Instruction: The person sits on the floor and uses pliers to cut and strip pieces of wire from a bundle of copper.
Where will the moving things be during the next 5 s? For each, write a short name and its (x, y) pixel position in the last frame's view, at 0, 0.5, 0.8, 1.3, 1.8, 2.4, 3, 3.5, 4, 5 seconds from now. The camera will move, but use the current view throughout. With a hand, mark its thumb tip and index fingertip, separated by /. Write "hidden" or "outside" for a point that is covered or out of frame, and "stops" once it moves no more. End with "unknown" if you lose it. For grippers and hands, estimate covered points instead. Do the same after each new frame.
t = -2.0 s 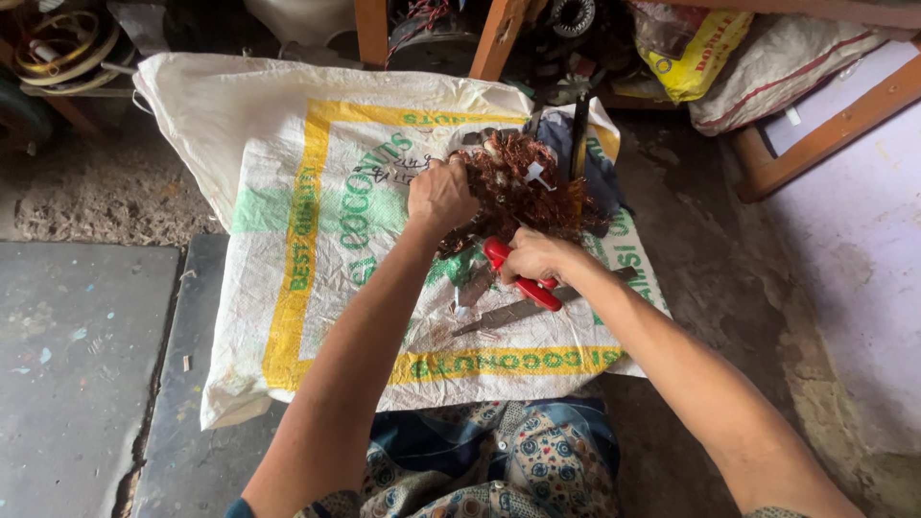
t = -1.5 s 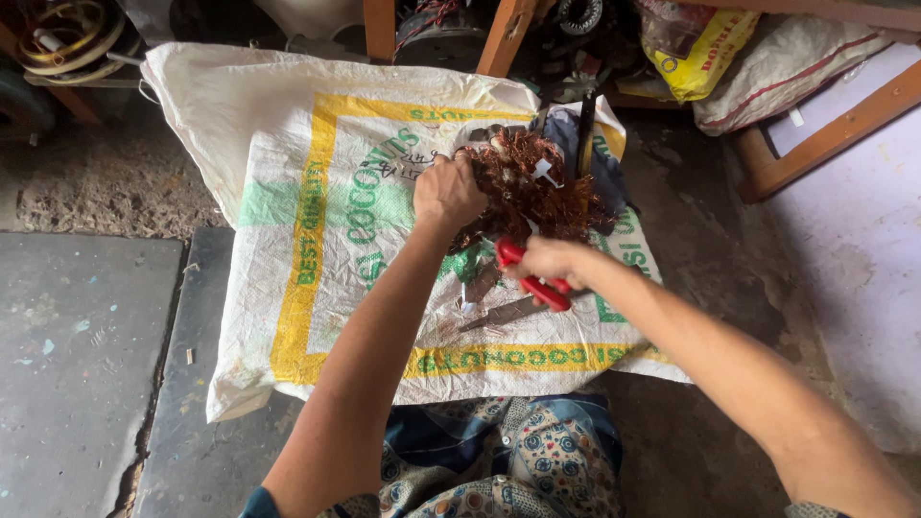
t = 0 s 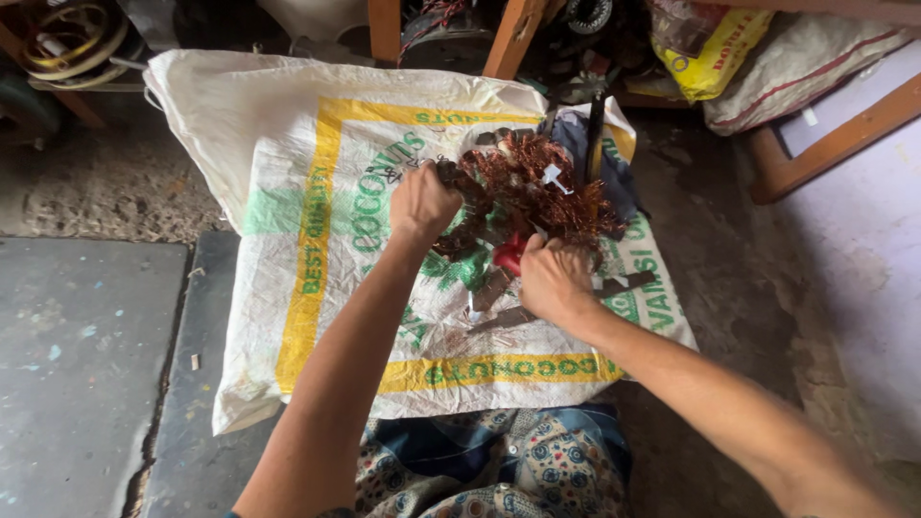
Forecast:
red-handled pliers: (512, 255) (522, 264) (531, 262) (525, 267) (525, 262) (517, 263) (517, 285) (524, 273) (525, 270) (516, 259)
left hand: (434, 194)/(428, 168) (432, 195)/(426, 177) (431, 194)/(429, 174) (434, 190)/(429, 162) (436, 192)/(428, 167) (443, 189)/(432, 163) (459, 195)/(447, 174) (457, 190)/(448, 167) (464, 196)/(452, 169) (474, 196)/(456, 193)
right hand: (551, 282)/(543, 254) (534, 283)/(529, 256) (542, 288)/(525, 281) (536, 287)/(521, 285) (508, 274)/(521, 277) (498, 299)/(519, 283) (514, 306)/(514, 300) (537, 291)/(519, 279) (536, 290)/(514, 281) (509, 282)/(514, 278)

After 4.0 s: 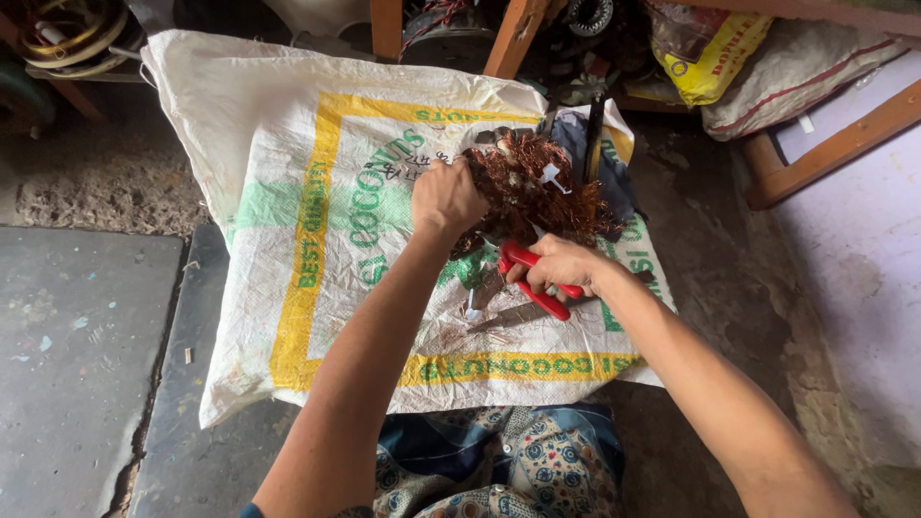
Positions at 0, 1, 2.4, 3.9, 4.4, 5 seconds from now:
left hand: (464, 194)/(452, 167) (474, 195)/(456, 192) (465, 196)/(444, 165) (462, 199)/(438, 176) (468, 197)/(444, 165) (467, 198)/(445, 177)
right hand: (535, 289)/(512, 280) (507, 281)/(513, 277) (512, 295)/(516, 287) (538, 306)/(526, 300) (539, 302)/(527, 299) (500, 300)/(517, 290)

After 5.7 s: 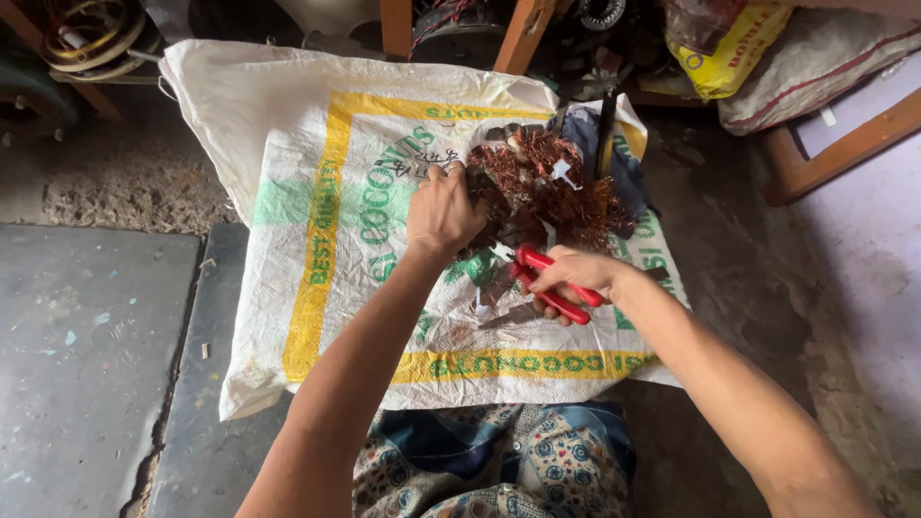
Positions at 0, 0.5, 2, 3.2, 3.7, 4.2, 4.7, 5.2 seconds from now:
red-handled pliers: (537, 270) (541, 277) (525, 239) (508, 231) (540, 264) (535, 268) (530, 269) (529, 275)
left hand: (478, 200)/(450, 177) (475, 200)/(451, 161) (466, 201)/(442, 176) (473, 198)/(449, 172) (468, 193)/(434, 161) (460, 195)/(438, 175) stops
right hand: (530, 282)/(526, 285) (549, 296)/(548, 271) (509, 242)/(533, 230) (495, 241)/(507, 223) (562, 300)/(546, 295) (565, 299)/(546, 291) (554, 296)/(537, 295) (543, 298)/(535, 296)

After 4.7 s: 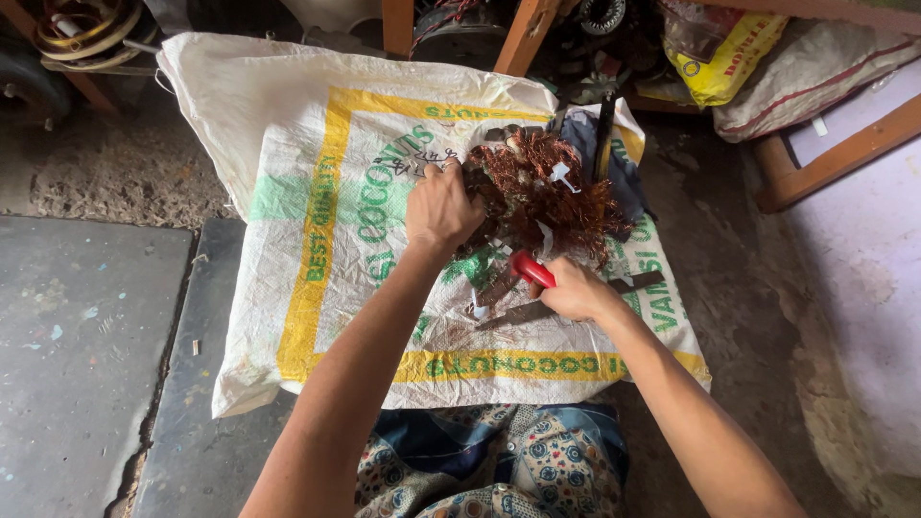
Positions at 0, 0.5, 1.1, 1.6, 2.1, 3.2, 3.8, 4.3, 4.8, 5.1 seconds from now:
red-handled pliers: (532, 270) (531, 277) (528, 285) (516, 279) (537, 275) (520, 270) (513, 269) (525, 281) stops
left hand: (470, 197)/(448, 181) (468, 198)/(448, 179) (487, 204)/(453, 154) (496, 209)/(456, 162) (494, 209)/(451, 175) (494, 204)/(452, 179) (490, 206)/(441, 182) (505, 213)/(468, 181) (497, 213)/(457, 176) (491, 211)/(456, 178)
right hand: (556, 299)/(538, 297) (545, 301)/(536, 298) (514, 300)/(522, 287) (548, 308)/(540, 282) (556, 296)/(548, 260) (519, 287)/(530, 263) (495, 313)/(530, 291) (506, 294)/(524, 293) (520, 298)/(522, 277) (538, 300)/(511, 285)

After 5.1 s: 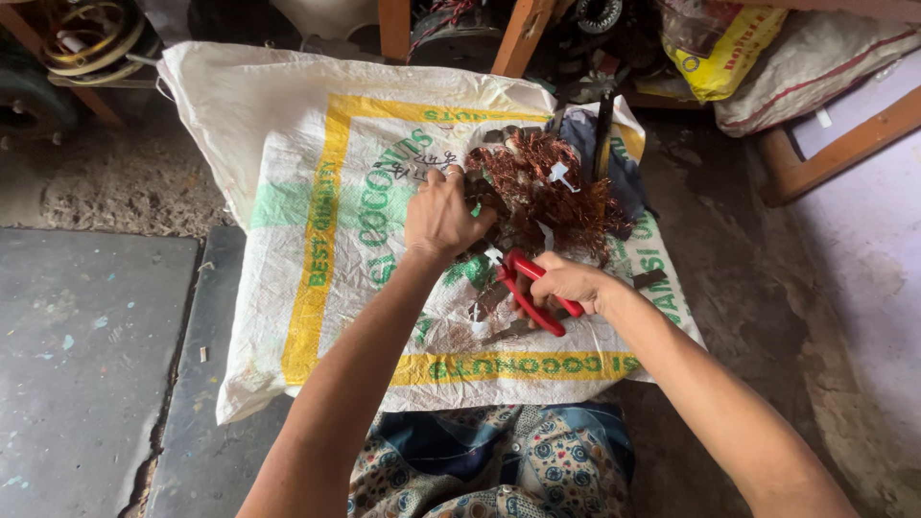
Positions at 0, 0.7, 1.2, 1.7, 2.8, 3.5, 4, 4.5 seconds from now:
right hand: (538, 300)/(510, 286) (528, 299)/(523, 292) (502, 292)/(522, 292) (499, 308)/(528, 295) (526, 298)/(519, 286) (533, 295)/(525, 296) (523, 294)/(524, 285) (540, 306)/(542, 294)

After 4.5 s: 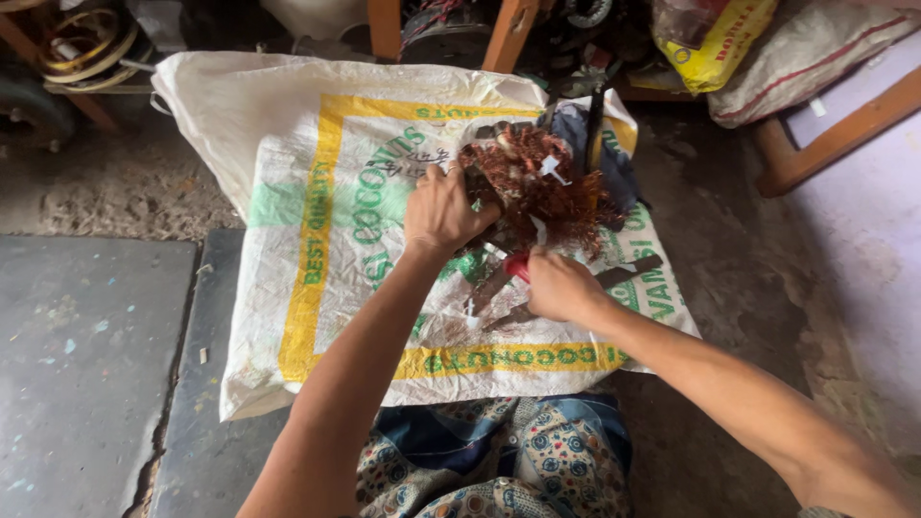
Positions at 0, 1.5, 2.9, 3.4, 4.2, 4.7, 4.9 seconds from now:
red-handled pliers: (518, 268) (519, 271) (512, 270) (512, 272) (520, 275) (510, 286) (516, 283)
right hand: (540, 299)/(542, 287) (521, 290)/(518, 289) (519, 304)/(531, 290) (536, 298)/(527, 286) (516, 287)/(513, 283) (503, 275)/(490, 291) (493, 296)/(503, 296)

